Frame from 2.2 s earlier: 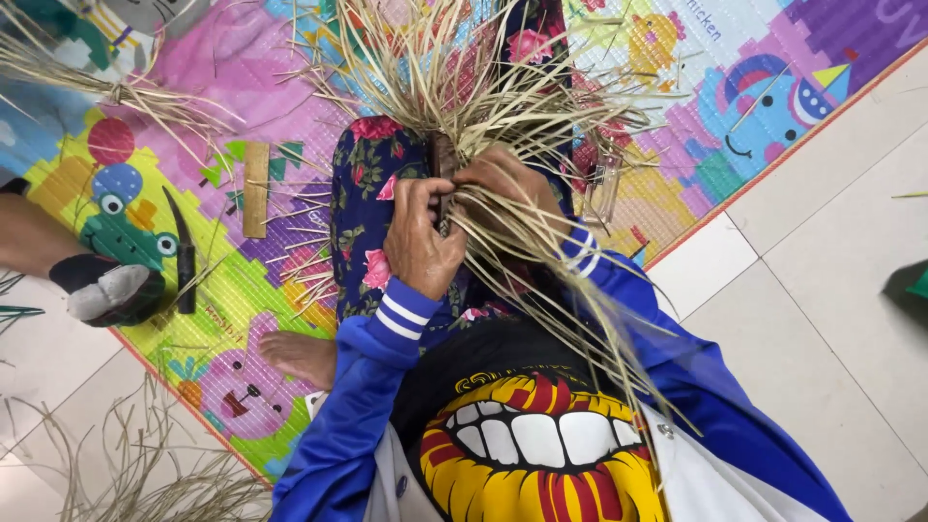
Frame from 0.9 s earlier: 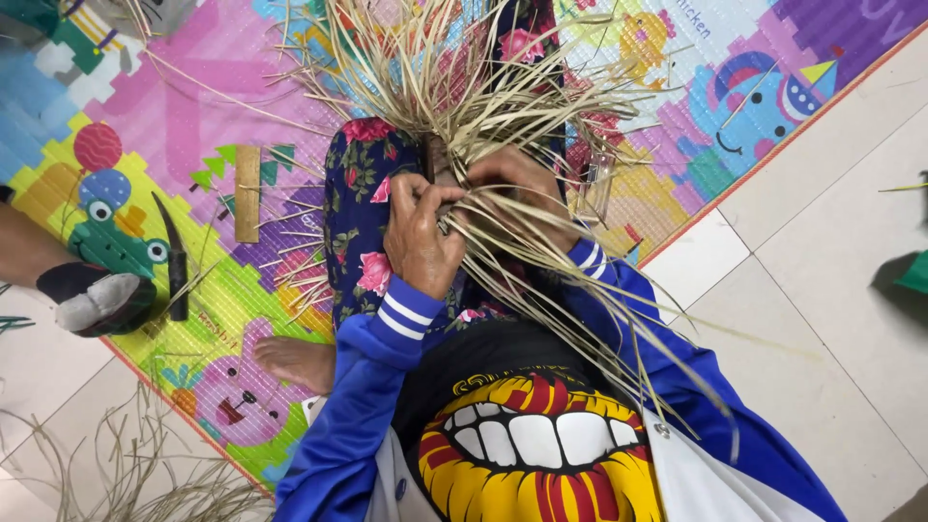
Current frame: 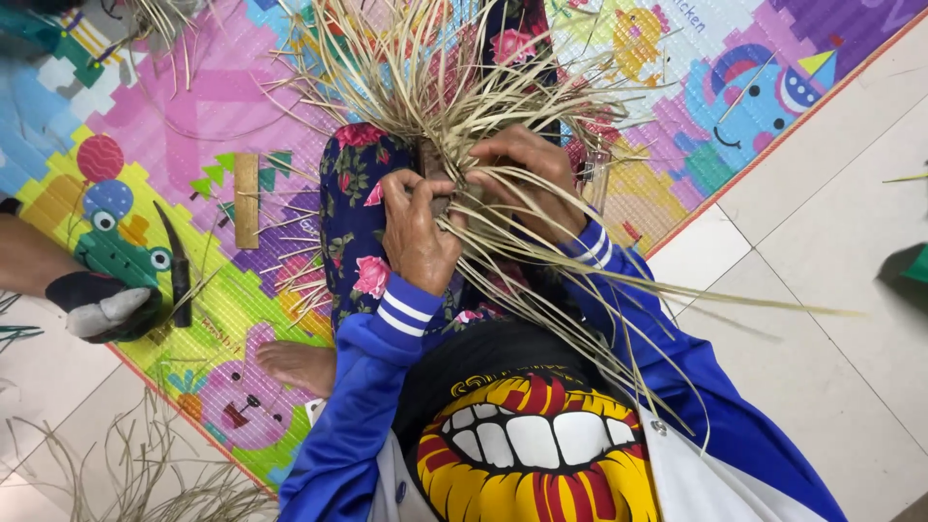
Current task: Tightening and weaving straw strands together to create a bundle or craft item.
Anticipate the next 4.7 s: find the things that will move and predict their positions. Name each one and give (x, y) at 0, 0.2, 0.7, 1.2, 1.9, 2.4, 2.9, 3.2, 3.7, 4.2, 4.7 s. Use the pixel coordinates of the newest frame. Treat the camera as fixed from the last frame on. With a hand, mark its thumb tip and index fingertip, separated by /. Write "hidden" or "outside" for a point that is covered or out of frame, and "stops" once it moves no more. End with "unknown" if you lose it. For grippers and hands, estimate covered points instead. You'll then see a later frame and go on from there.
half-woven straw basket with loose strands: (458, 162) (464, 162) (467, 167) (458, 163) (460, 158) (456, 160) (468, 168) (472, 175) (472, 182) (480, 180) (459, 174)
left hand: (453, 219)/(448, 194) (449, 215)/(451, 198) (444, 217)/(442, 180) (466, 203)/(452, 190) (461, 197)/(439, 167) (467, 199)/(443, 175) (461, 197)/(454, 186) (463, 193)/(448, 184) (429, 139)/(438, 139) (311, 69)/(299, 49) (435, 211)/(410, 210)
right hand: (471, 170)/(472, 152) (471, 200)/(471, 180) (483, 183)/(481, 174) (469, 181)/(471, 158) (456, 172)/(464, 171) (463, 167)/(455, 160) (492, 201)/(501, 196) (510, 205)/(496, 200) (523, 297)/(514, 294) (664, 230)/(673, 229) (455, 181)/(474, 176)

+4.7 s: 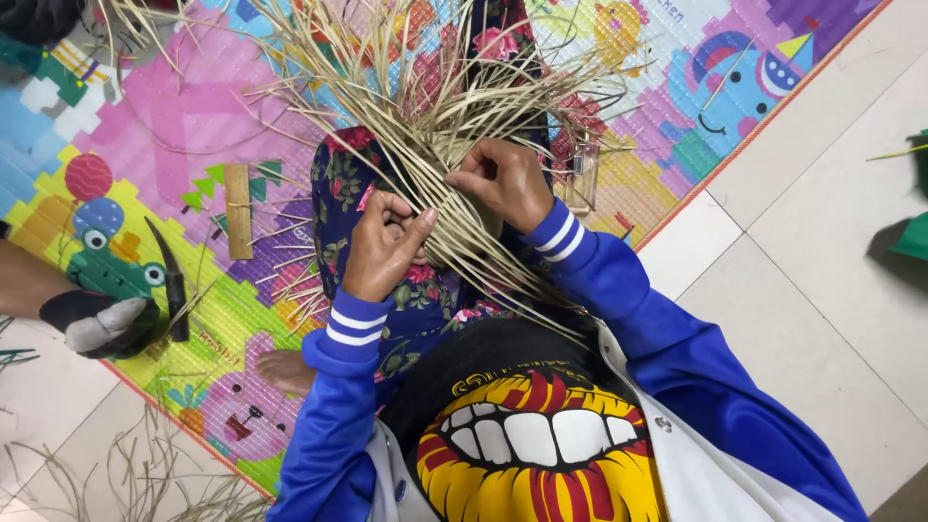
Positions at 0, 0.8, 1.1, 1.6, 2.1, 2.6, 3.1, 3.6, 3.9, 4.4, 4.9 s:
half-woven straw basket with loose strands: (452, 174) (446, 174) (447, 174) (434, 165) (422, 173) (492, 184) (484, 164) (472, 178) (464, 184) (456, 173) (463, 176)
left hand: (430, 212)/(407, 212) (422, 222)/(414, 221) (424, 224)/(418, 223) (429, 226)/(416, 218) (422, 233)/(409, 225) (458, 247)/(456, 225) (472, 191)/(458, 187) (435, 224)/(429, 229) (420, 224)/(421, 220) (419, 226)/(421, 205) (422, 225)/(435, 212)
right hand: (448, 181)/(467, 175) (450, 184)/(465, 181) (460, 177)/(470, 173) (458, 176)/(464, 171) (439, 195)/(442, 194) (373, 316)/(377, 321) (496, 181)/(489, 173) (492, 182)/(474, 176) (487, 228)/(484, 166) (435, 216)/(432, 188) (465, 267)/(473, 261)

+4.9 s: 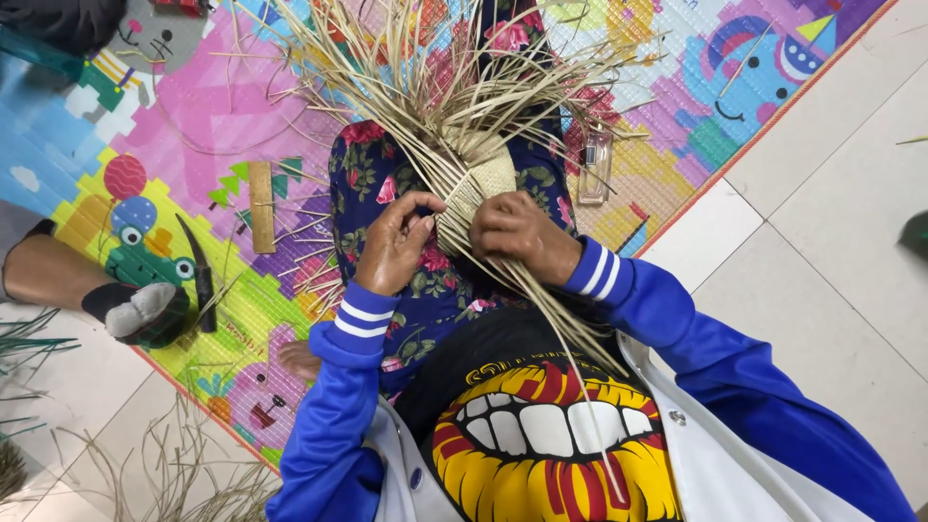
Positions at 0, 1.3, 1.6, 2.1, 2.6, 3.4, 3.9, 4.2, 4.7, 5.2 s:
half-woven straw basket with loose strands: (471, 171) (465, 161) (463, 164) (462, 173) (468, 172) (481, 174) (466, 168) (456, 163) (459, 152) (467, 161)
left hand: (430, 221)/(442, 207) (428, 222)/(429, 199) (426, 222)/(425, 203) (307, 158)/(298, 153) (318, 292)/(327, 288) (332, 261)/(328, 264) (446, 209)/(430, 186) (445, 220)/(445, 210) (447, 221)/(428, 197) (442, 218)/(446, 209)
right hand: (471, 262)/(480, 256) (434, 207)/(441, 211) (435, 213)/(434, 217) (442, 216)/(441, 212) (444, 212)/(441, 212) (464, 247)/(440, 230) (487, 222)/(476, 175) (454, 190)/(432, 179) (424, 193)/(442, 188) (456, 219)/(457, 213)

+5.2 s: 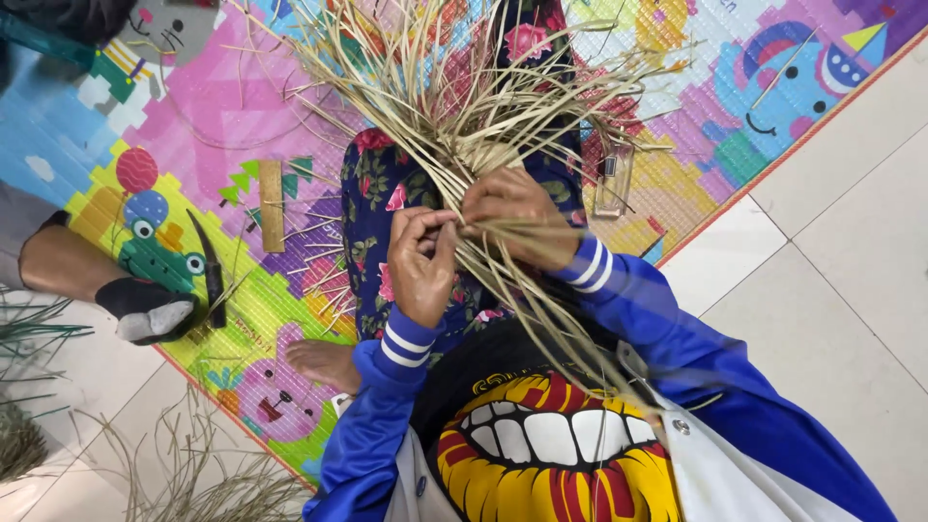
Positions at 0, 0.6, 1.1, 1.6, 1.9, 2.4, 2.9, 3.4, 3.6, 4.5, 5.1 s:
half-woven straw basket with loose strands: (476, 168) (464, 158) (482, 173) (474, 164) (472, 171) (466, 150) (474, 162) (471, 156) (473, 161) (477, 164) (479, 170)
left hand: (450, 226)/(454, 217) (454, 230)/(435, 202) (462, 224)/(464, 187) (454, 219)/(454, 211) (454, 213)/(446, 211) (465, 218)/(438, 190) (455, 210)/(453, 206) (459, 215)/(442, 196) (460, 209)/(451, 202) (462, 209)/(428, 167) (463, 214)/(452, 207)
right hand: (464, 228)/(465, 221) (433, 195)/(448, 194) (470, 226)/(469, 200) (462, 212)/(461, 195) (477, 236)/(479, 226) (451, 187)/(454, 183) (471, 207)/(468, 203) (452, 197)/(457, 185) (468, 207)/(465, 196) (486, 217)/(469, 201) (465, 202)/(473, 188)

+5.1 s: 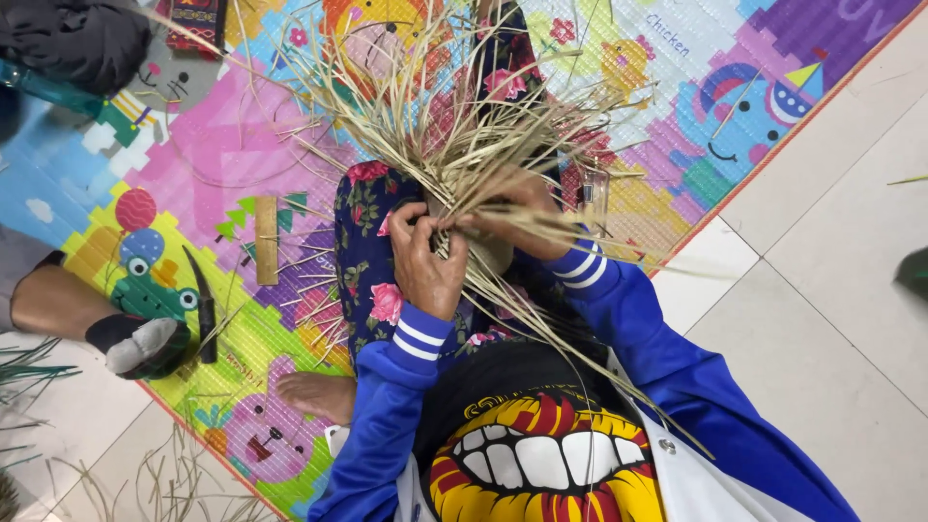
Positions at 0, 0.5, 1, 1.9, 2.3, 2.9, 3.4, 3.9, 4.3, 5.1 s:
left hand: (455, 235)/(445, 229) (456, 227)/(443, 216) (459, 238)/(436, 194) (458, 224)/(440, 202) (472, 222)/(455, 213) (468, 218)/(449, 206) (464, 223)/(444, 204) (465, 219)/(445, 199) (455, 214)/(442, 197) (410, 194)/(364, 177)
right hand: (457, 223)/(464, 210) (481, 241)/(472, 240) (473, 201)/(470, 191) (448, 202)/(460, 197) (480, 215)/(472, 199) (485, 219)/(481, 203) (478, 167)/(468, 164) (462, 206)/(463, 201) (480, 201)/(469, 184) (585, 199)/(583, 200)

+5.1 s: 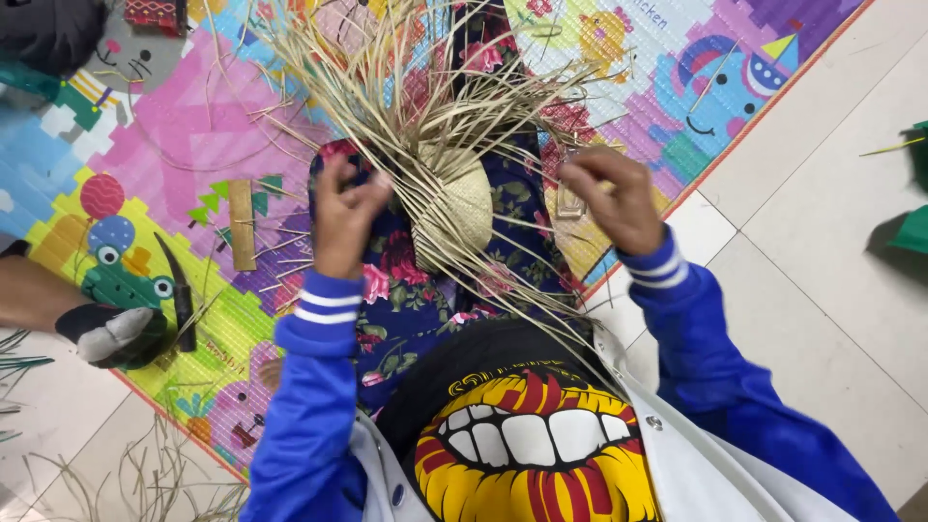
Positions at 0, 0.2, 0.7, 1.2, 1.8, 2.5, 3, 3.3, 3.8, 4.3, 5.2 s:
half-woven straw basket with loose strands: (452, 188) (452, 187) (442, 176) (447, 190) (444, 193) (435, 196) (432, 175) (428, 177) (410, 205) (444, 200) (446, 194)
left hand: (383, 174)/(336, 157) (441, 197)/(380, 159) (450, 188)/(397, 152) (414, 221)/(399, 213) (414, 223)/(406, 207) (413, 226)/(409, 207) (409, 227)/(405, 210) (375, 235)/(386, 228) (238, 281)/(238, 277) (348, 345)/(352, 344) (426, 227)/(410, 209)
right hand: (562, 173)/(561, 175) (480, 171)/(483, 164) (429, 204)/(448, 202) (328, 372)/(336, 360) (459, 201)/(457, 171) (454, 217)/(440, 168) (405, 234)/(401, 225) (400, 229)/(403, 232) (402, 238)/(401, 237) (425, 242)/(419, 239) (471, 238)/(458, 212)

